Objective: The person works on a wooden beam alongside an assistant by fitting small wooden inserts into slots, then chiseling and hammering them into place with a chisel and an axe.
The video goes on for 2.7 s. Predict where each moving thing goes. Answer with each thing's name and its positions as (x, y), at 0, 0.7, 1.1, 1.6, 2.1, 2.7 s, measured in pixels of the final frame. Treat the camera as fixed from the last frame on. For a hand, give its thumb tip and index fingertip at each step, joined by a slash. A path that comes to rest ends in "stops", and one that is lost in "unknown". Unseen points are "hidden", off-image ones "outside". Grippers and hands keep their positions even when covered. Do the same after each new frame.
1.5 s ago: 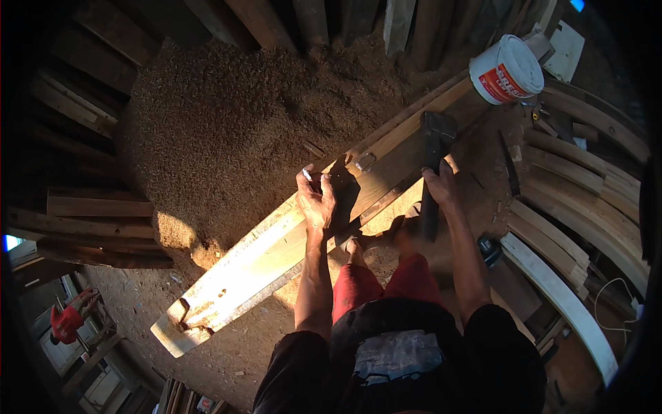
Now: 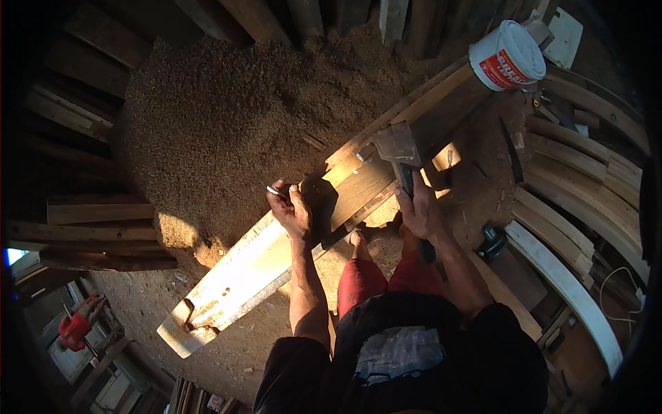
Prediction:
axe with dark handle: (404, 173) (392, 170) (395, 175) (405, 181) (392, 181) (393, 182)
white cigarette: (273, 190) (284, 188) (287, 193) (300, 181) (363, 179) (367, 181)
left hand: (291, 187)/(285, 183) (298, 188)/(293, 184) (299, 190)/(295, 186) (316, 184)/(314, 180) (346, 186)/(351, 167) (347, 188)/(358, 162)
right hand: (395, 193)/(401, 176) (388, 188)/(399, 181) (392, 192)/(404, 181) (398, 200)/(409, 191) stops

